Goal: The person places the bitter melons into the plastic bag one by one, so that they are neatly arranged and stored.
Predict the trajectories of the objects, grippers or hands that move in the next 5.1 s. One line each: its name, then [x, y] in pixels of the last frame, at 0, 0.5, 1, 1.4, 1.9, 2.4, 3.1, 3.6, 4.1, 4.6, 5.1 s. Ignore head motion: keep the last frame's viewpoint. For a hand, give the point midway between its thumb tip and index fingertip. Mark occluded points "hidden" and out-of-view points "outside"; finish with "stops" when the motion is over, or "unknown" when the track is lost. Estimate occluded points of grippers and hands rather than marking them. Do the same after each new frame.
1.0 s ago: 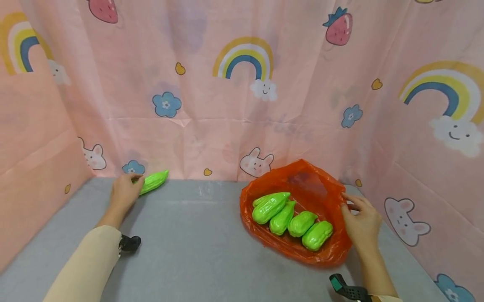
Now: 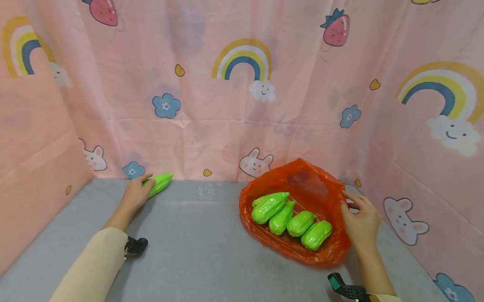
green bitter melon: [157, 185] [161, 186] [160, 187] [169, 181] [185, 174] [204, 177] [242, 180] [266, 190] [284, 197] [300, 205] [301, 211]
left hand: [162, 175] [170, 180] [168, 181] [177, 176] [190, 169] [209, 170] [247, 175] [271, 183] [290, 189] [307, 197] [309, 202]

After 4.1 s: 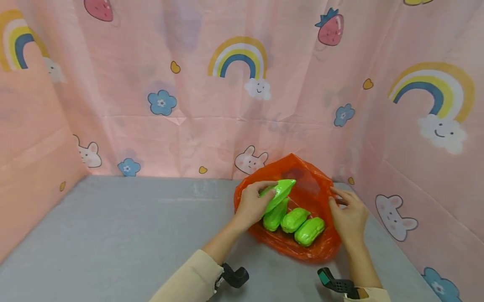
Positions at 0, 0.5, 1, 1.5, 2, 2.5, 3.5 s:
green bitter melon: [278, 194] [293, 202] [294, 207] [295, 207] [291, 204] stops
left hand: [283, 186] [300, 194] [302, 199] [303, 200] [303, 200] [304, 201] [298, 197]

